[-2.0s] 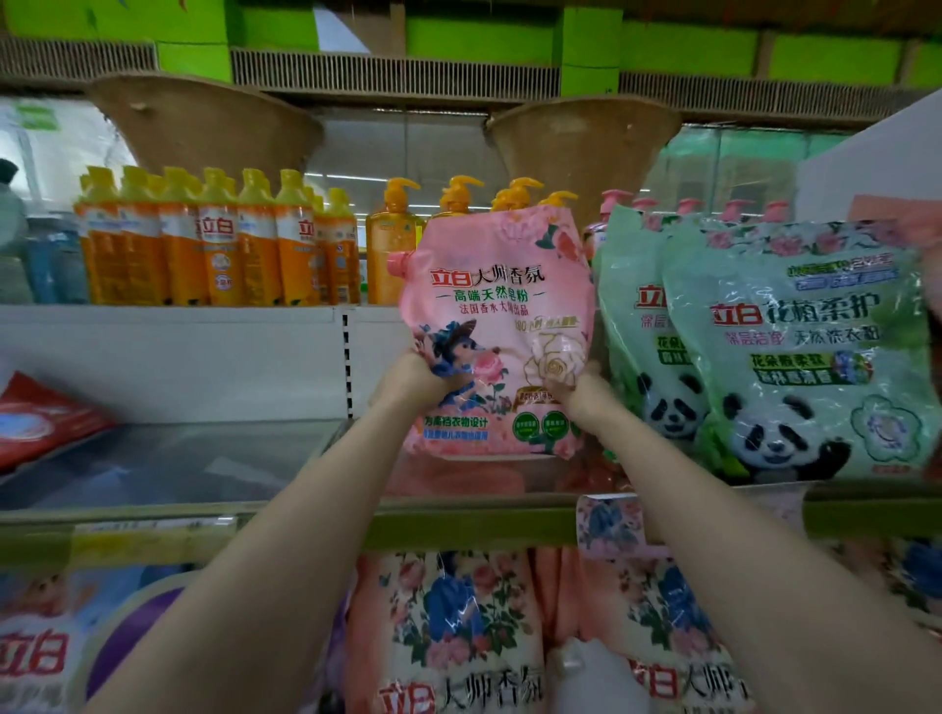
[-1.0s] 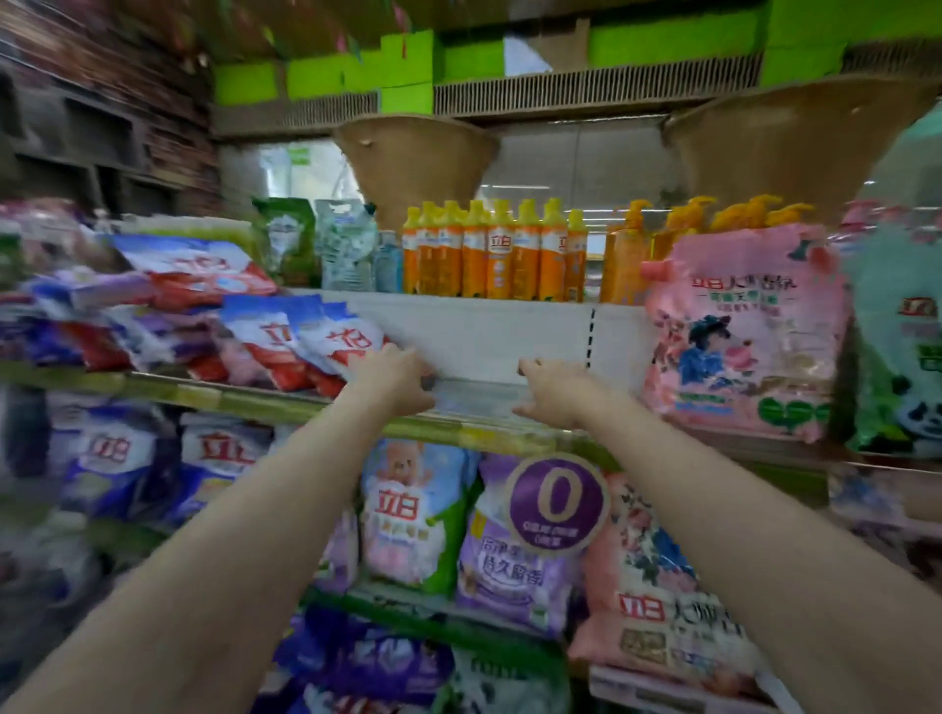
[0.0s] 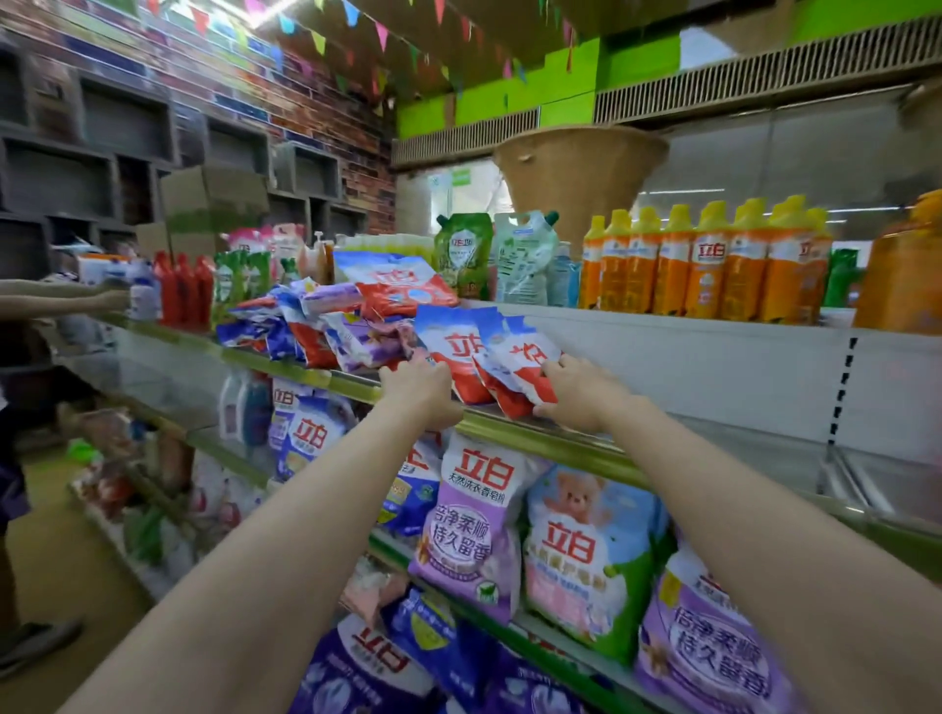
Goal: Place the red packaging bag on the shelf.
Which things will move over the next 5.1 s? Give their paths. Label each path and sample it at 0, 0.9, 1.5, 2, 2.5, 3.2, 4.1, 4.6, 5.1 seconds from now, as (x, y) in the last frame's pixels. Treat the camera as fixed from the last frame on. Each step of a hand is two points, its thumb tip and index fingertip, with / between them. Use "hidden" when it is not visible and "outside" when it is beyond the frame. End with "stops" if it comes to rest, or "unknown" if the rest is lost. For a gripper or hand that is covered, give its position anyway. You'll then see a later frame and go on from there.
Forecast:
red, white and blue detergent bag: (527, 361) (543, 384) (661, 328) (749, 350) (744, 364) (755, 363) (755, 363) (755, 363) hidden
red, white and blue detergent bag: (493, 368) (493, 368) (493, 368) (493, 368) (493, 368) (493, 368) (529, 360) (584, 326) (714, 349)
left hand: (457, 405)/(436, 381) (538, 346)/(504, 359) (623, 286)/(617, 297) (689, 347)/(688, 344) (679, 362)/(667, 356) (543, 368)/(528, 357) (490, 341)/(481, 349) (550, 285)/(548, 303) (657, 316)/(649, 325)
right hand: (530, 405)/(543, 367) (569, 357)/(577, 345) (700, 332)/(691, 338) (819, 344)/(807, 342) (807, 374)/(833, 376) (613, 382)/(619, 354) (575, 378)/(580, 360) (639, 324)/(656, 339) (781, 336)/(783, 346)

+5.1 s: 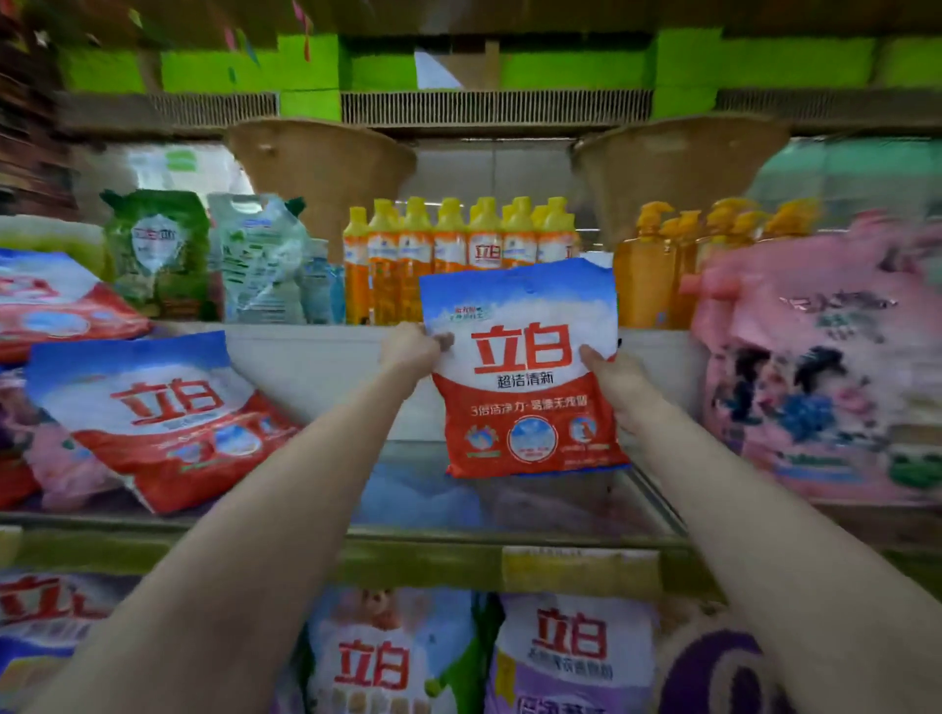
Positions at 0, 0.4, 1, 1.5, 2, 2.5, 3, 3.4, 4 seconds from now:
red, white and blue detergent bag: (524, 371) (549, 367) (544, 381) (526, 389) (526, 389) (526, 389) (526, 389) (526, 389) hidden
red, white and blue detergent bag: (159, 418) (159, 418) (159, 418) (159, 418) (159, 418) (159, 418) (203, 396) (303, 324) (532, 372)
left hand: (451, 332)/(443, 343) (473, 317)/(472, 321) (445, 383)/(435, 368) (255, 406)/(244, 375) (8, 434)/outside (164, 445)/(99, 468) (166, 418)/(127, 416) (211, 357)/(202, 346) (473, 421)/(466, 401)
right hand: (578, 346)/(578, 356) (598, 351)/(587, 363) (596, 396)/(619, 363) (381, 403)/(396, 365) (217, 418)/(227, 373) (235, 442)/(250, 404) (311, 434)/(343, 416) (339, 375)/(347, 371) (580, 441)/(577, 412)

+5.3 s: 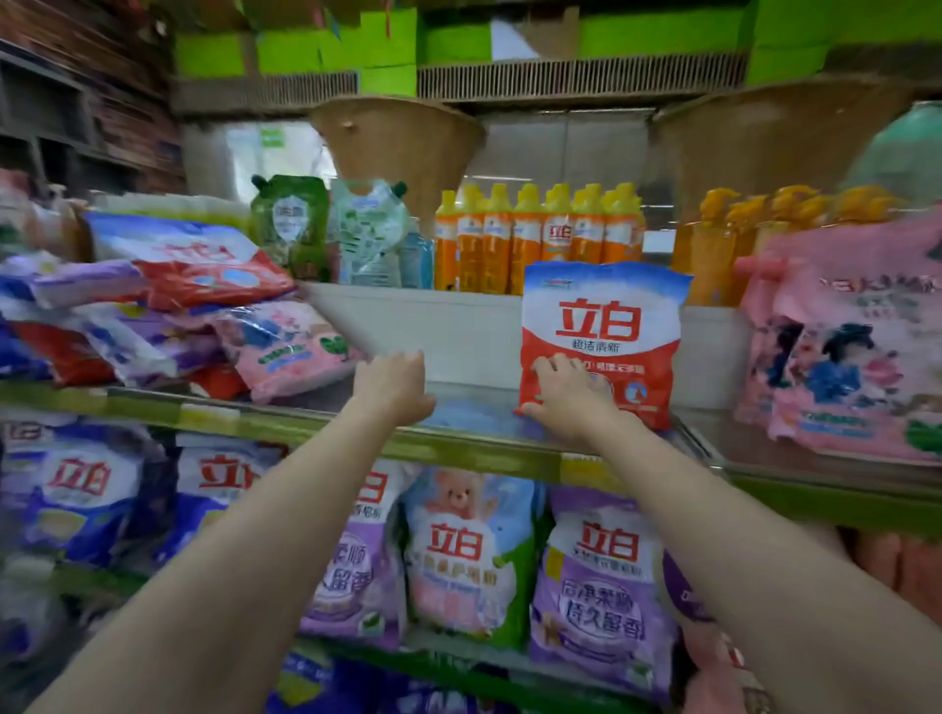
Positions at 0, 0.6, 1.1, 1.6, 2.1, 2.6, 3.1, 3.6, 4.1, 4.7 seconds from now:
red, white and blue detergent bag: (194, 261) (194, 261) (194, 261) (194, 261) (209, 256) (280, 249) (436, 314) (593, 319) (591, 351) (598, 354)
left hand: (430, 389)/(415, 365) (245, 393)/(202, 369) (153, 325)/(119, 309) (163, 291)/(125, 299) (176, 260)/(160, 260) (199, 244)/(198, 248) (343, 305)/(348, 310) (520, 321)/(519, 316) (543, 352)/(535, 358) (499, 375)/(486, 351)
right hand: (522, 402)/(539, 367) (339, 413)/(358, 367) (231, 347)/(256, 320) (230, 305)/(254, 290) (248, 281)/(274, 280) (303, 270)/(309, 278) (470, 319)/(471, 318) (662, 324)/(652, 326) (653, 361)/(654, 368) (566, 384)/(579, 349)

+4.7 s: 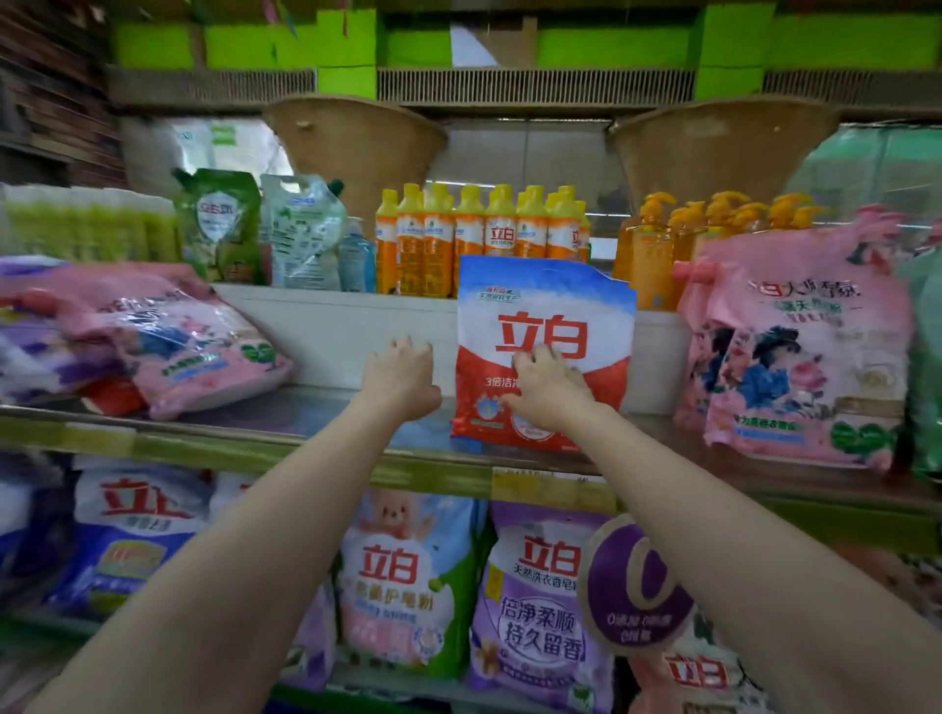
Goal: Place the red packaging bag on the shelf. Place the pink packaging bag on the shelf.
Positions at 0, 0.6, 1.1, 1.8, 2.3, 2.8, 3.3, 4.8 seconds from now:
pink spouted detergent pouch: (174, 342) (174, 342) (174, 342) (196, 329) (274, 295) (408, 287) (677, 335) outside
left hand: (429, 382)/(417, 357) (197, 390)/(167, 357) (176, 347)/(130, 370) (163, 331)/(147, 342) (241, 306)/(229, 303) (342, 299)/(341, 294) (592, 342)/(587, 344) (855, 400)/(789, 374)
right hand: (500, 391)/(515, 354) (288, 380)/(307, 348) (229, 350)/(250, 332) (253, 325)/(287, 362) (326, 305)/(336, 323) (450, 303)/(464, 326) (717, 352)/(719, 368) outside

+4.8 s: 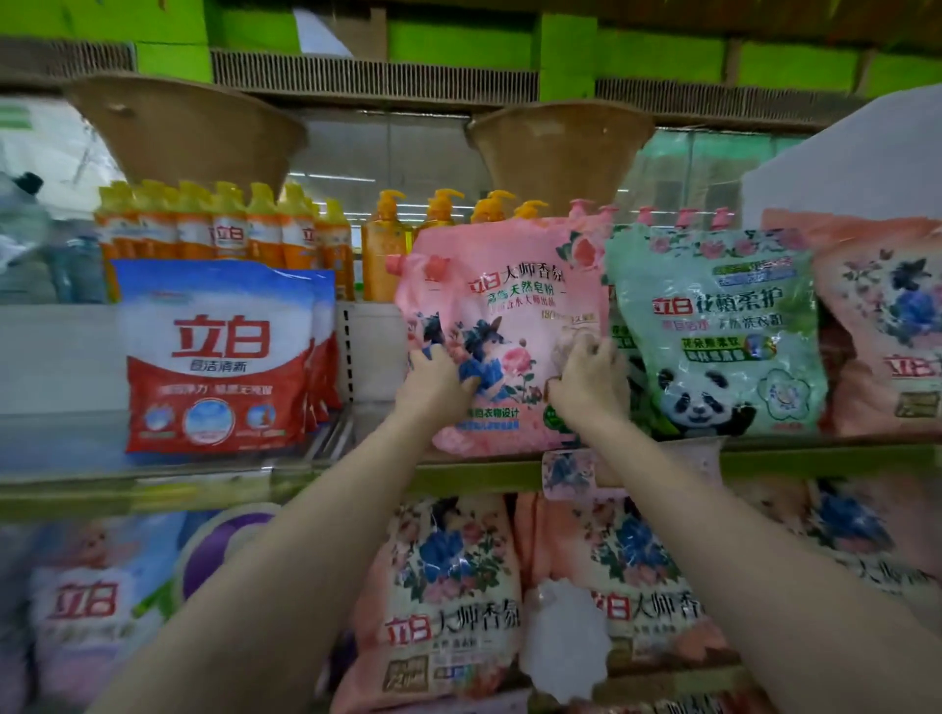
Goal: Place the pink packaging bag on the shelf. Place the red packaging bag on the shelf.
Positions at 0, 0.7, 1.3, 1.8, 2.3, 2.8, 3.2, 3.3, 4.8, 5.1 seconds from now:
pink spouted detergent pouch: (508, 336) (540, 335) stops
left hand: (474, 374)/(439, 356) (30, 448)/(7, 399) outside outside outside outside outside outside outside outside
right hand: (561, 369)/(580, 342) (142, 438)/(174, 393) outside outside outside outside outside outside outside outside

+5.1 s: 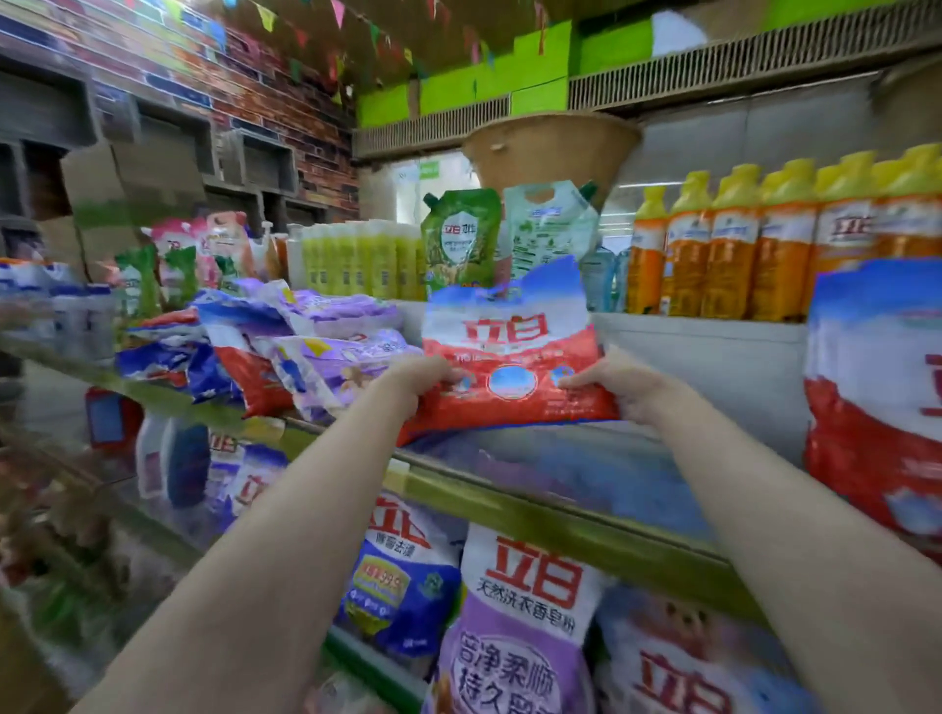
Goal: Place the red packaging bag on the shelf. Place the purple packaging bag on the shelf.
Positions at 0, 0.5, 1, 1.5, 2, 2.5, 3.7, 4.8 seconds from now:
red, white and blue detergent bag: (508, 353) (721, 333) outside outside outside outside hidden hidden
purple and white detergent bag: (341, 314) (341, 314) (341, 314) (341, 314) (341, 314) (341, 314) (341, 314) (350, 255)
left hand: (466, 380)/(460, 380) (634, 407)/(627, 374) outside outside outside (720, 519)/(674, 475) (294, 339)/(272, 346) (339, 307)/(342, 299)
right hand: (549, 393)/(562, 368) (790, 450)/(793, 396) outside outside outside (890, 565)/(866, 480) (381, 352)/(395, 326) (393, 297)/(397, 297)

